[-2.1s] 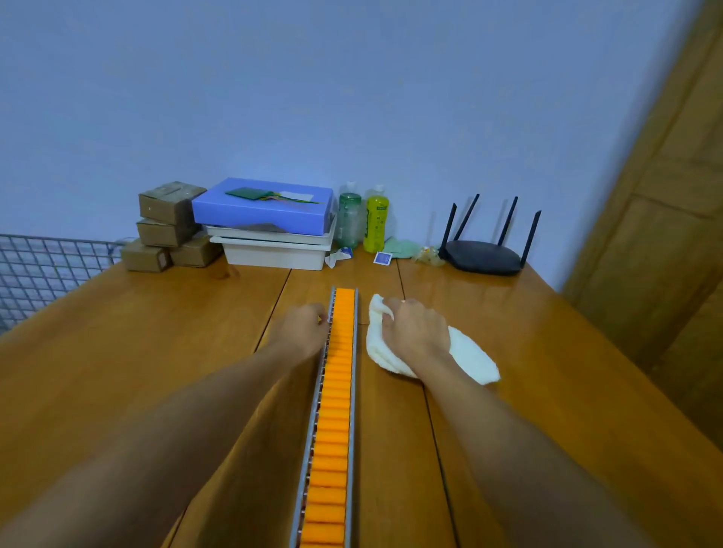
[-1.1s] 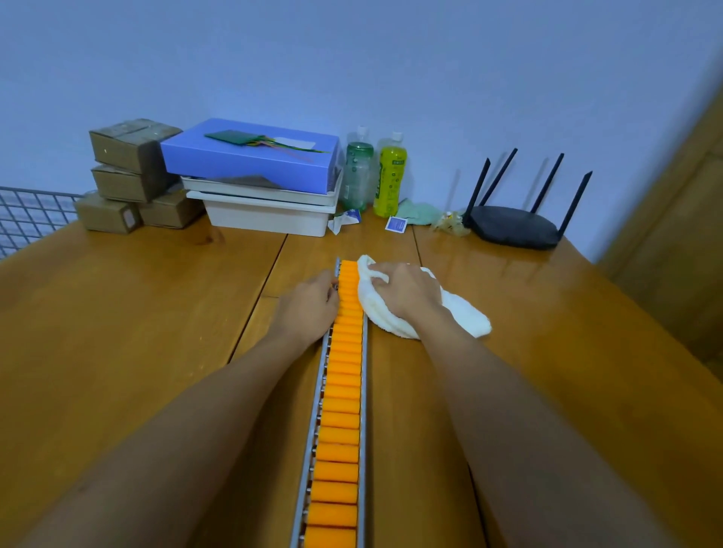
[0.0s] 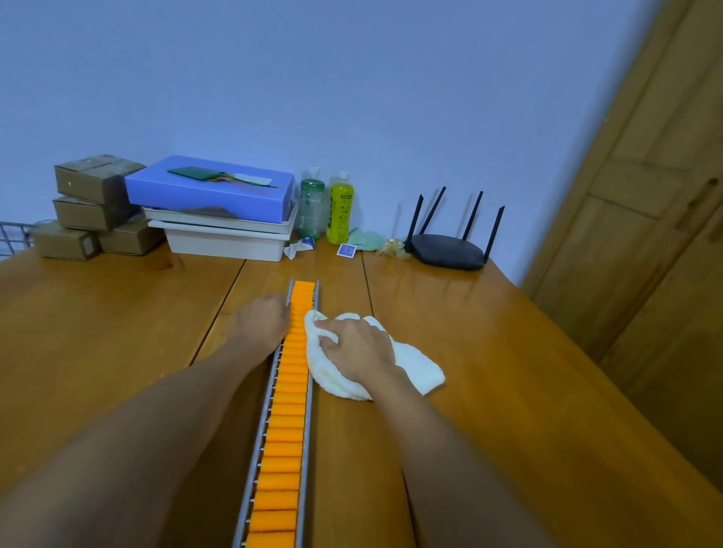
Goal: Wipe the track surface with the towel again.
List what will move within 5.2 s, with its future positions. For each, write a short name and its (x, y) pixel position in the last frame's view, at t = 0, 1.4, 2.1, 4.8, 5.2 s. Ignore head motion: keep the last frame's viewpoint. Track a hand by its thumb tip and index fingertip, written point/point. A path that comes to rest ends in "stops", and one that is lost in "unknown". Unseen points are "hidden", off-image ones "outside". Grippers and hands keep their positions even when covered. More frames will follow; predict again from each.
white towel: (371, 359) (394, 466) outside (252, 350) (218, 314)
left hand: (285, 302)/(281, 310) (260, 416)/(267, 407) (242, 515)/(256, 480) (258, 261)/(276, 252) (244, 258)/(243, 234)
right hand: (329, 333)/(316, 329) (327, 429)/(316, 415) outside/(302, 513) (290, 262)/(279, 268) (350, 286)/(341, 293)

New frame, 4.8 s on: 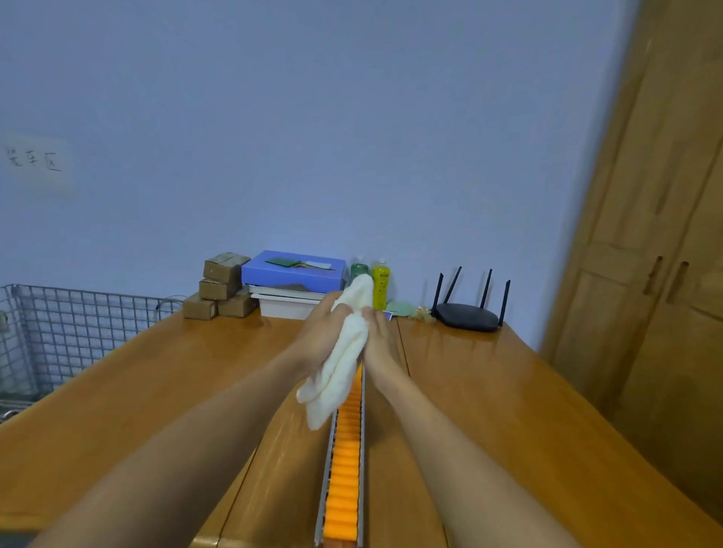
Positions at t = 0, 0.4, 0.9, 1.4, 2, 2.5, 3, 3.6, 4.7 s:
white towel: (340, 353) (313, 343) (313, 343) (312, 351) (310, 354) (307, 361) (298, 378) (289, 401) (260, 471)
left hand: (346, 306)/(353, 303) (329, 310)/(327, 298) (337, 322)/(331, 311) (341, 333)/(342, 326) (341, 339)/(345, 334) (339, 351)/(343, 343) (334, 366)/(340, 358) (331, 389)/(337, 378) (316, 454)/(329, 434)
right hand: (361, 307)/(352, 312) (389, 328)/(384, 334) (375, 350)/(373, 356) (367, 354)/(368, 358) (366, 357)/(367, 358) (367, 357)/(367, 360) (368, 361)/(363, 363) (366, 386)/(360, 383) (369, 453)/(360, 450)

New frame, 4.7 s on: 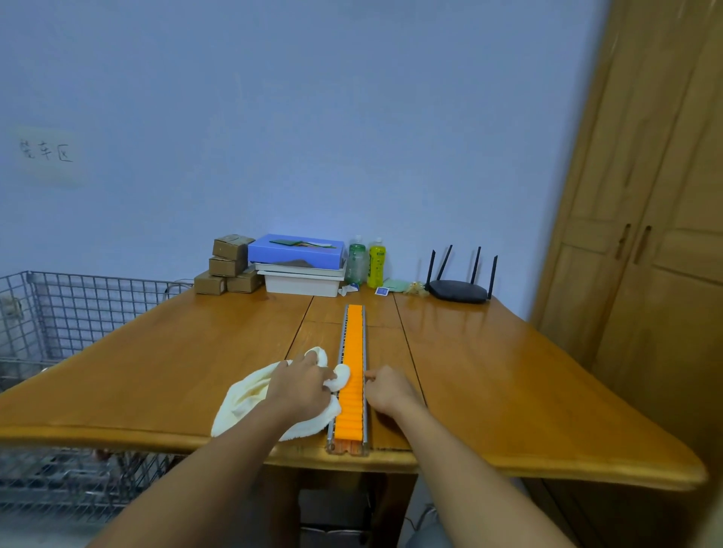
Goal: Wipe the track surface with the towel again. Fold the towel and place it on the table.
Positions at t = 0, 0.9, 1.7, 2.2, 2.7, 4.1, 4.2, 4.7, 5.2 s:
white towel: (278, 398) (250, 460) (281, 426) (336, 380) (360, 333) (373, 324) (380, 318) (377, 309) (365, 310)
left hand: (325, 383)/(335, 370) (313, 441)/(326, 424) (318, 382)/(330, 365) (346, 320)/(342, 307) (335, 296)/(320, 286) (345, 284)/(330, 275) (350, 282)/(334, 267) (377, 259)/(378, 263) (356, 246)/(367, 265)
right hand: (371, 381)/(363, 382) (398, 412)/(391, 408) (366, 394)/(373, 408) (342, 347)/(342, 350) (382, 324)/(383, 305) (400, 281)/(400, 277) (404, 278)/(406, 275) (384, 273)/(365, 264) (396, 262)/(393, 266)

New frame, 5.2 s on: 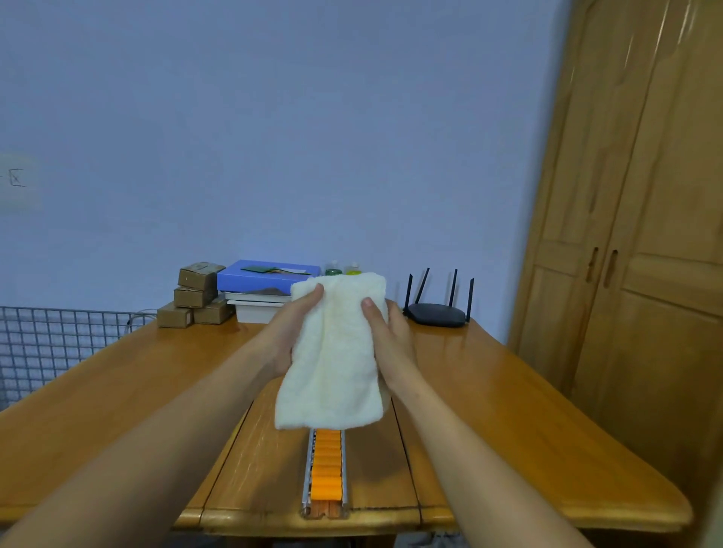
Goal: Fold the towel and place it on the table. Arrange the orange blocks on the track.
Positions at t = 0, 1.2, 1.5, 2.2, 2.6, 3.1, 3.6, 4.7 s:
white towel: (336, 353) (346, 361) (376, 363) (411, 412) (415, 422) (414, 428) (414, 427) (428, 425)
left hand: (324, 284)/(337, 302) (318, 288)/(328, 302) (348, 317)/(353, 324) (379, 370)/(366, 368) (379, 386)/(370, 383) (383, 391)/(372, 396) (345, 366)/(344, 374) (320, 353)/(321, 347)
right hand: (367, 300)/(365, 303) (393, 303)/(384, 319) (420, 308)/(410, 321) (434, 363)/(442, 370) (433, 378)/(445, 386) (430, 387)/(443, 392) (432, 383)/(429, 380) (328, 335)/(336, 334)

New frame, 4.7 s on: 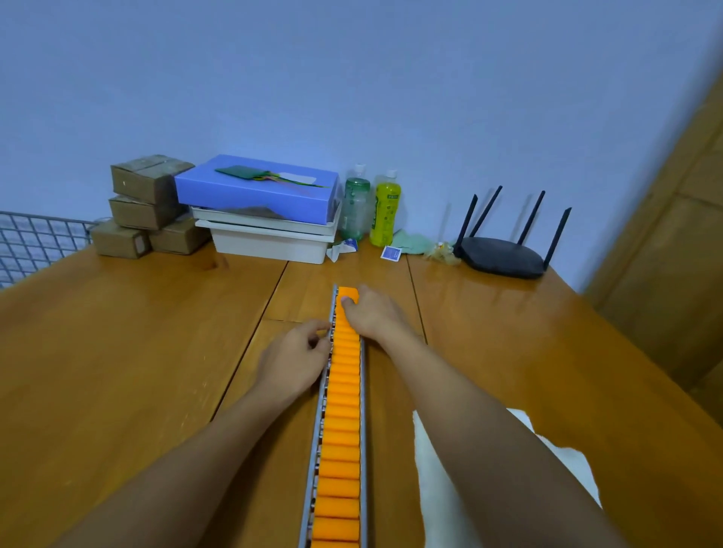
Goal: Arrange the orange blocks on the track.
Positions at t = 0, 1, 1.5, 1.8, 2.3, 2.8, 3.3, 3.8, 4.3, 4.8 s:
left hand: (331, 331)/(332, 317) (331, 331)/(332, 319) (328, 334)/(331, 320) (329, 335)/(331, 321) (325, 345)/(330, 331) (323, 373)/(328, 356) (319, 405)/(326, 390) (312, 439)/(321, 418) (304, 502)/(318, 474) outside/(309, 538)
right hand: (345, 294)/(357, 288) (348, 300)/(351, 302) (349, 318)/(352, 315) (350, 327)/(353, 324) (351, 349)/(357, 350) (353, 373)/(357, 371) (355, 400)/(368, 414) (352, 438)/(367, 446) (353, 495)/(372, 498) outside

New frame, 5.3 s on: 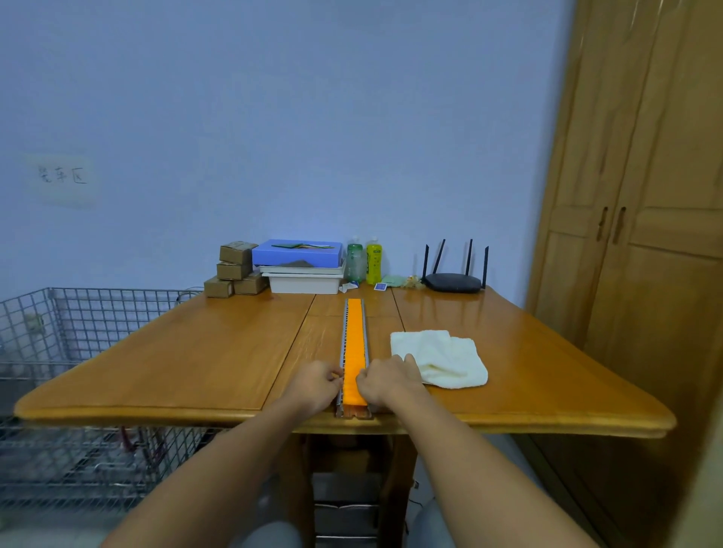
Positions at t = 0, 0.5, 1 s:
left hand: (339, 376)/(343, 373) (337, 392)/(344, 385) (342, 408)/(345, 397)
right hand: (365, 368)/(377, 386) (365, 385)/(380, 395) (366, 406)/(373, 400)

